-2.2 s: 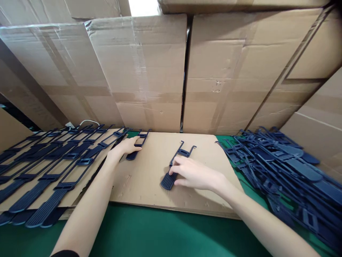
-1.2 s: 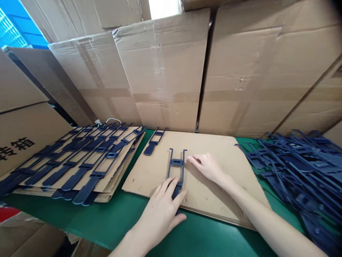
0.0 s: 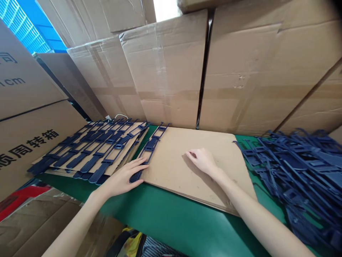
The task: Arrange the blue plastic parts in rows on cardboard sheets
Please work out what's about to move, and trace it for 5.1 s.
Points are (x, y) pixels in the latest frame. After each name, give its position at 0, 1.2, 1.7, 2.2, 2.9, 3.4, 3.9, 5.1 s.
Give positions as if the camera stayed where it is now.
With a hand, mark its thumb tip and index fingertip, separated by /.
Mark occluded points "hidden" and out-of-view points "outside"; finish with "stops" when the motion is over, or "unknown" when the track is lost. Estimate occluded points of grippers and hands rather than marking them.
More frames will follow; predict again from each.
blue plastic pedal-shaped part: (144, 159) (138, 165) (140, 161) (141, 158) stops
blue plastic pedal-shaped part: hidden hidden hidden hidden (257, 158) (268, 126) hidden (317, 119)
left hand: (141, 179)/(148, 166) (151, 151)/(146, 142) (161, 153)/(159, 140) (227, 182)/(232, 175) (225, 176)/(224, 176) (225, 177)/(225, 177) (224, 179)/(224, 177) (216, 177)/(226, 174)
right hand: (188, 153)/(191, 160) (188, 155)/(190, 159) (197, 146)/(197, 148) (252, 153)/(261, 149) (244, 152)/(247, 141) (263, 122)/(273, 114) (290, 148)/(313, 142) outside

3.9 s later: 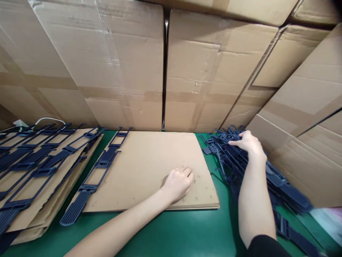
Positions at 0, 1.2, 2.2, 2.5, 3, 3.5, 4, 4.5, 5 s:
blue plastic pedal-shaped part: hidden (244, 119) (207, 113) (215, 115) (224, 115) (173, 148) (149, 140) (140, 136) (140, 144)
blue plastic pedal-shaped part: hidden (268, 121) (214, 119) (225, 119) (238, 120) (186, 146) (207, 139) (199, 140) (201, 141)
left hand: (191, 179)/(191, 177) (184, 179)/(192, 174) (188, 181)/(191, 173) (188, 181)/(192, 174) (188, 181)/(194, 174) (185, 163)/(180, 144) (153, 140)/(151, 132) (137, 147)/(138, 132) (140, 147)/(135, 138)
right hand: (230, 142)/(240, 136) (255, 117)/(265, 110) (222, 114)/(233, 100) (228, 114)/(238, 100) (236, 115)/(245, 99) (175, 146)/(173, 140) (195, 133)/(192, 128) (188, 136)/(186, 132) (191, 138)/(189, 133)

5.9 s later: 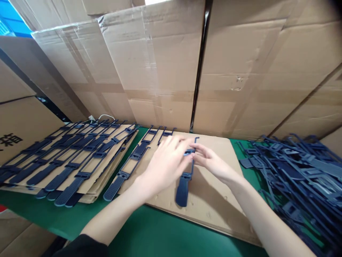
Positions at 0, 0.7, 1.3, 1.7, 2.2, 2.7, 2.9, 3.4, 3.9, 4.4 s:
blue plastic pedal-shaped part: (187, 170) (154, 181) (150, 177) (151, 173) (149, 176) (147, 176) (147, 171) stops
left hand: (188, 154)/(192, 141) (149, 199)/(147, 174) (148, 190)/(144, 169) (150, 185)/(148, 165) (168, 157)/(170, 145) (165, 154)/(168, 146) (165, 154)/(168, 146) (186, 176)/(193, 155) (261, 233)/(270, 214) (228, 205)/(236, 191)
right hand: (190, 153)/(186, 145) (219, 149)/(207, 145) (246, 144)/(233, 137) (253, 142)/(241, 134) (274, 138)/(262, 130) (275, 138)/(270, 134) (277, 138)/(270, 134) (257, 156)/(263, 160) (264, 157)/(272, 152) (293, 166)/(304, 154)

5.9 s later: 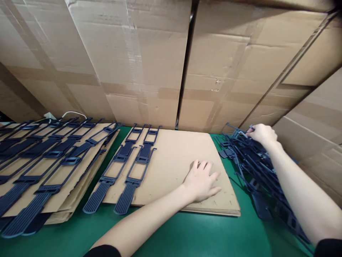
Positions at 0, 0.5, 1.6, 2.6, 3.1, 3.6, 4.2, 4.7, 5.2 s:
blue plastic pedal-shaped part: (240, 136) (201, 124) (190, 166) (185, 149) (176, 142) (172, 142) (167, 141) stops
blue plastic pedal-shaped part: hidden (212, 133) (232, 136) (228, 153) (217, 159) (215, 163) (215, 163) (213, 171) (203, 177)
left hand: (223, 189)/(218, 174) (222, 190)/(216, 175) (198, 166)/(194, 152) (189, 166)/(191, 154) (182, 160)/(180, 145) (173, 163)/(175, 150) (168, 160)/(168, 150) (162, 155)/(164, 143) (139, 156)/(138, 150)
right hand: (246, 135)/(249, 134) (213, 123)/(215, 120) (244, 101)/(223, 119) (211, 123)/(212, 129) (209, 138)/(212, 138) (192, 138)/(190, 136) (189, 149)/(190, 141) (204, 160)/(203, 155) (195, 161)/(195, 160)

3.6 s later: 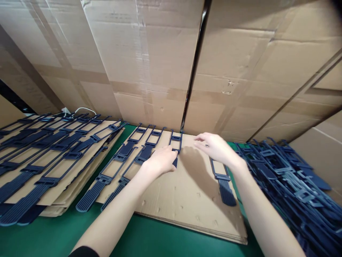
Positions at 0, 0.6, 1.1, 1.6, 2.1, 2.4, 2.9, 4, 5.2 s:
blue plastic pedal-shaped part: (130, 173) (130, 173) (130, 173) (130, 173) (130, 173) (130, 173) (127, 177) (131, 177) (131, 166)
blue plastic pedal-shaped part: (221, 172) (221, 172) (216, 185) (203, 191) (163, 194) (163, 188) (167, 187) (160, 182) (160, 181)
left hand: (173, 168)/(176, 155) (168, 164)/(169, 154) (162, 159)/(165, 146) (138, 157)/(138, 150) (140, 157)/(136, 156) (138, 156)/(136, 156) (136, 155)/(134, 157) (139, 154)/(139, 152) (168, 165)/(170, 153)
right hand: (196, 143)/(194, 141) (192, 155)/(194, 146) (208, 169)/(207, 163) (197, 169)/(198, 168) (164, 172)/(169, 170) (170, 166)/(169, 169) (173, 174)/(170, 170) (167, 169)/(166, 167) unknown

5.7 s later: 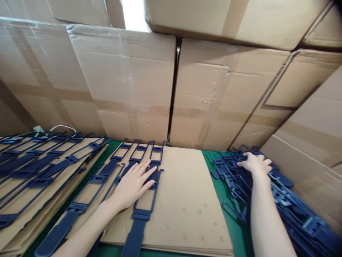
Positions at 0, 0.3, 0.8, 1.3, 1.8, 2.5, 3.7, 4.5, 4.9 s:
blue plastic pedal-shaped part: hidden (248, 159) (248, 160) (253, 138) (193, 146) (155, 150) (185, 167) (175, 164) (175, 165)
blue plastic pedal-shaped part: hidden hidden (255, 163) (265, 137) (204, 149) (212, 166) (196, 177) (186, 176) (186, 176)
left hand: (153, 181)/(156, 168) (153, 181)/(155, 167) (152, 182)/(155, 168) (152, 182)/(155, 168) (162, 171)/(164, 150) (156, 153)/(153, 152) (145, 202)/(161, 177) (139, 203)/(160, 170) (137, 198)/(150, 169)
right hand: (238, 162)/(244, 155) (250, 160)/(252, 153) (256, 161)/(255, 154) (262, 133)/(261, 127) (202, 140)/(200, 139) (188, 157)/(178, 163) (189, 170)/(188, 172) (181, 167)/(172, 165) (181, 167)/(172, 165)

